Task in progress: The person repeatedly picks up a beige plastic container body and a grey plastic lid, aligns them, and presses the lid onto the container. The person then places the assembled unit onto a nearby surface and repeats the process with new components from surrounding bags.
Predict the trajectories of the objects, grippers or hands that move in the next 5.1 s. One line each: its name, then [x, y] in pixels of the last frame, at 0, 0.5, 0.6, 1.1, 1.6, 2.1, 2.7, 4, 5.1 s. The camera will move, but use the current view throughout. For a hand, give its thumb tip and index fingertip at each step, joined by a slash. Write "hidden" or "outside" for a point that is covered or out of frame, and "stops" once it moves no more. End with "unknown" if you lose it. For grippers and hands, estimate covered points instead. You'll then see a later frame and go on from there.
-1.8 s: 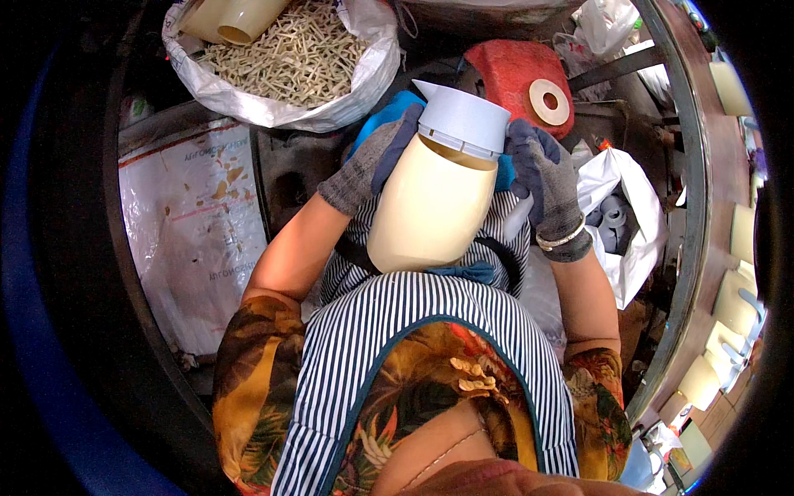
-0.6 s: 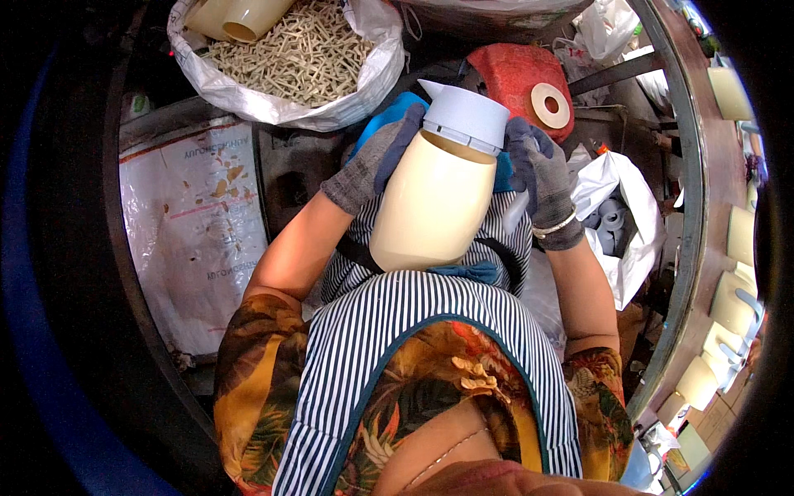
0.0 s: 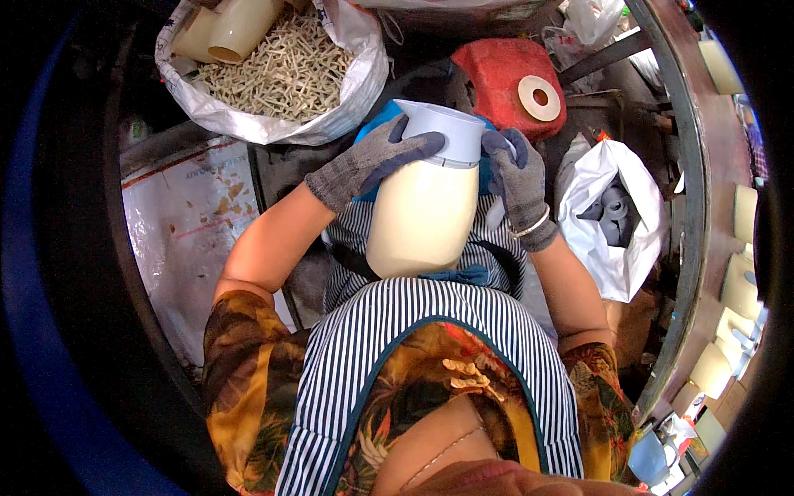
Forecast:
beige plastic jug body: [423, 217] [423, 214] [421, 211] [536, 83] [532, 93] [499, 56] [339, 90] [427, 225] [742, 257]
grey jug top with spout and handle: [443, 131] [435, 133] [421, 134] [556, 33] [550, 54] [456, 34] [263, 148] [311, 218] [743, 333]
cream ring-shaped tapping block: [540, 98] [540, 98] [540, 98] [581, 143] [572, 24] [557, 90] [546, 98] stops
left hand: [444, 138]/[447, 122] [435, 143]/[432, 125] [418, 150]/[414, 123] [549, 86]/[527, 3] [540, 88]/[535, 21] [482, 47]/[470, 12] [259, 140]/[247, 123] [299, 162]/[331, 154] [258, 116]/[239, 103]
right hand: [487, 141]/[491, 142] [484, 145]/[478, 129] [506, 115]/[510, 99] [579, 140]/[595, 130] [581, 42]/[593, 22] [544, 106]/[554, 87] outside [506, 248]/[522, 230] [674, 213]/[694, 189]

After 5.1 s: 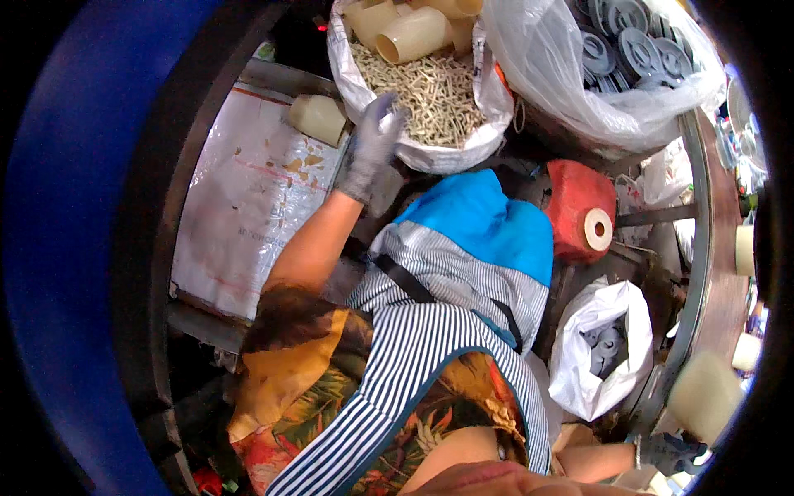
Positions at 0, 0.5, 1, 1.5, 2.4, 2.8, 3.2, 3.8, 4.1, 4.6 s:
beige plastic jug body: [318, 119] [320, 128] [433, 200] [505, 266] [526, 225] [470, 236] [468, 246] [496, 257] [505, 253] [498, 263]
grey jug top with spout and handle: hidden hidden hidden hidden hidden hidden [500, 397] [574, 303] [589, 228] [546, 205]
left hand: [404, 115]/[392, 95] [306, 114]/[289, 116] [424, 251]/[429, 222] [492, 284]/[496, 270] [507, 159]/[510, 154] [489, 174]/[500, 168] [479, 162]/[498, 181] [505, 195]/[518, 202] [515, 199]/[529, 205] [513, 203]/[523, 213]
right hand: [658, 348]/[682, 334] [693, 302]/[703, 287] [481, 262]/[512, 171] [489, 289]/[533, 235] [541, 279]/[570, 249] [488, 387]/[495, 382] [500, 394]/[507, 393] [576, 341]/[591, 337] [622, 258]/[606, 274] [585, 216]/[572, 238]

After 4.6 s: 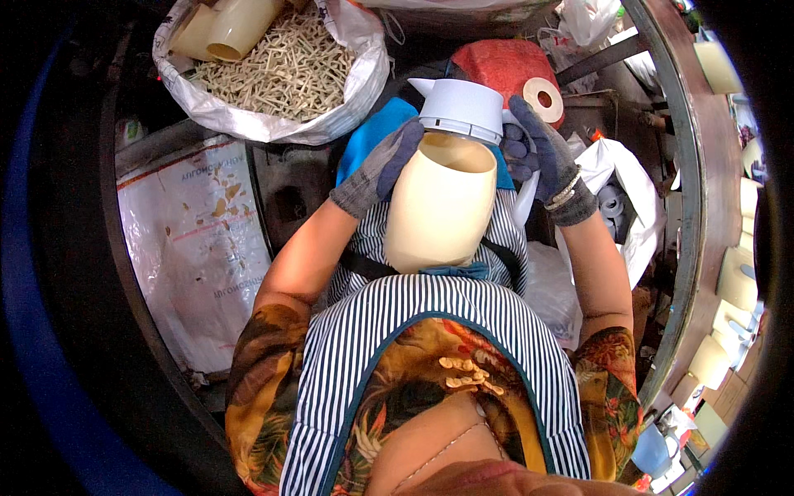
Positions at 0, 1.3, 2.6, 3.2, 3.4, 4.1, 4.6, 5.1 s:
beige plastic jug body: [440, 205] [444, 213] [564, 74] [572, 49] [396, 69] [337, 109] [377, 157] [409, 190]
grey jug top with spout and handle: [463, 109] [461, 133] [599, 32] outside [295, 67] [253, 154] [293, 212] [305, 231]
grey round base cap: hidden hidden hidden hidden hidden [503, 22] [496, 172] [516, 164]
cream ring-shaped tapping block: [542, 99] [542, 99] [612, 11] [562, 98] [541, 102] stops
left hand: [424, 128]/[446, 128] [440, 145]/[446, 128] [545, 91]/[536, 26] [521, 50]/[514, 26] [318, 90]/[309, 60] [250, 153]/[235, 130] [315, 196]/[289, 164] [347, 219]/[315, 161]
right hand: [519, 100]/[516, 133] [492, 136]/[486, 134] [606, 43]/[618, 25] [550, 110]/[561, 91] [519, 12]/outside [510, 48]/[524, 21] [492, 187]/[503, 151] [519, 176]/[528, 133]

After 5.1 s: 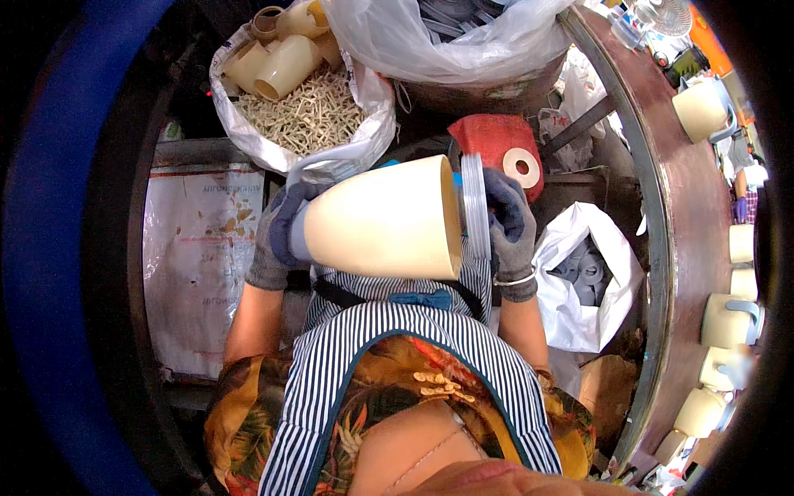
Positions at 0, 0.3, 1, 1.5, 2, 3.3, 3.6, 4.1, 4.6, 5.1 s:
beige plastic jug body: [382, 219] [391, 231] [456, 213] [724, 241] [719, 330] hidden hidden hidden hidden hidden
grey jug top with spout and handle: [295, 228] [306, 225] [426, 221] [759, 239] [745, 318] hidden hidden hidden hidden hidden
grey round base cap: [474, 207] [472, 234] [495, 233] hidden hidden hidden hidden hidden hidden hidden
beige plastic jug body: hidden hidden hidden hidden hidden [179, 223] [193, 220] [372, 203] [397, 216] [386, 171]
left hand: [332, 238]/[316, 185] [340, 235]/[326, 173] [439, 268]/[464, 205] [441, 256]/[453, 215] [315, 198]/[309, 178] [201, 186]/[161, 191] [208, 213]/[165, 224] [359, 250]/[354, 203] [375, 193]/[382, 168] [349, 122]/[377, 126]
right hand: [477, 217]/[486, 182] [460, 254]/[470, 220] [506, 239]/[513, 204] [727, 248]/[738, 259] [452, 185]/[457, 161] [446, 181]/[450, 163] [433, 186]/[437, 161] [394, 259]/[388, 164] [406, 256]/[429, 181] [409, 224]/[429, 180]

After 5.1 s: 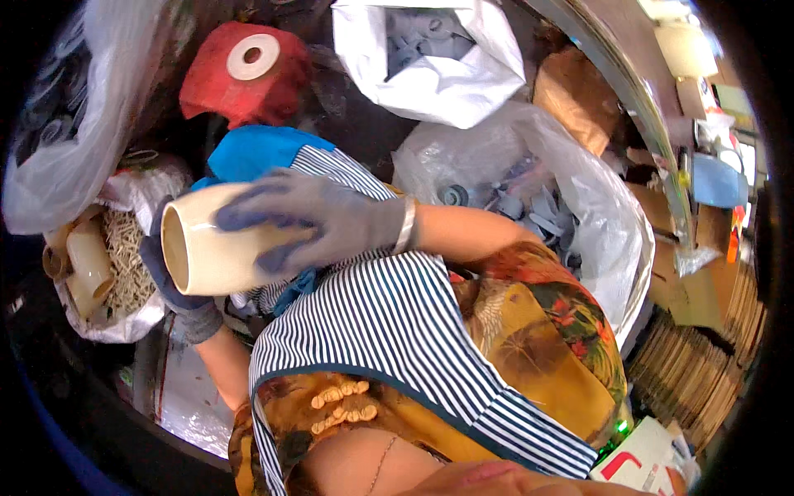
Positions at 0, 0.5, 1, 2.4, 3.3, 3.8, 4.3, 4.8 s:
beige plastic jug body: [230, 239] [251, 272] [253, 282] [250, 271] [283, 239] [264, 249] [282, 243] [243, 267]
grey jug top with spout and handle: hidden hidden hidden hidden [201, 195] [198, 180] [222, 186] [187, 229]
left hand: [160, 253]/[177, 210] [155, 258]/[183, 224] [159, 272]/[184, 236] [180, 272]/[187, 238] [224, 216]/[208, 192] [176, 212]/[205, 182] [214, 215]/[218, 187] [196, 250]/[178, 218]
right hand: [306, 259]/[261, 200] [500, 211]/[505, 200] [468, 193]/[467, 185] [419, 173]/[432, 153] [213, 119]/[241, 141] [218, 125]/[240, 144] [261, 143]/[257, 132] [247, 92]/[245, 61]

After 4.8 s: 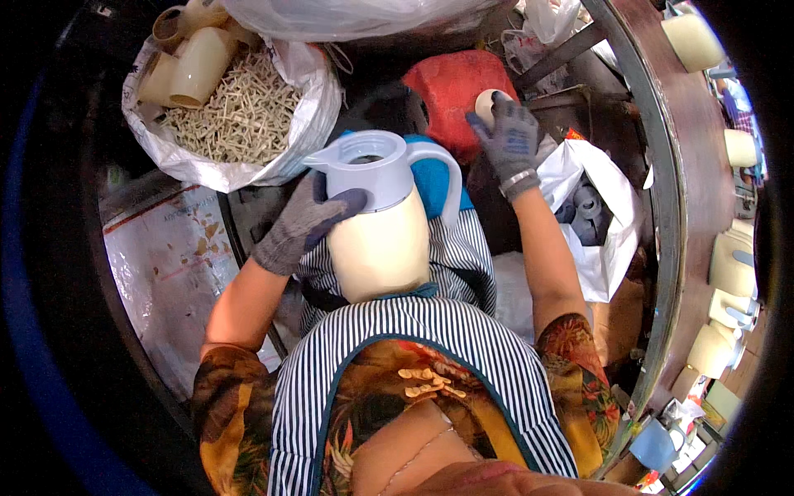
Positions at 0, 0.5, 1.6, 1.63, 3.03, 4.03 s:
beige plastic jug body: [378, 244] [472, 106] [285, 127] [279, 136] [311, 158] [360, 234]
grey jug top with spout and handle: [366, 169] [494, 59] [217, 175] [214, 186] [244, 221] [265, 250]
grey round base cap: hidden hidden hidden hidden [452, 187] [456, 220]
cream ring-shaped tapping block: [491, 107] [588, 106] [489, 102] stops
left hand: [367, 197]/[358, 148] [500, 103]/[483, 29] [221, 162]/[212, 139] [211, 175]/[204, 154] [252, 208]/[231, 184] [248, 195]/[277, 194]
right hand: [473, 123]/[493, 102] [600, 124]/[614, 113] [426, 3]/outside outside [440, 233]/[443, 183] [447, 236]/[446, 197]

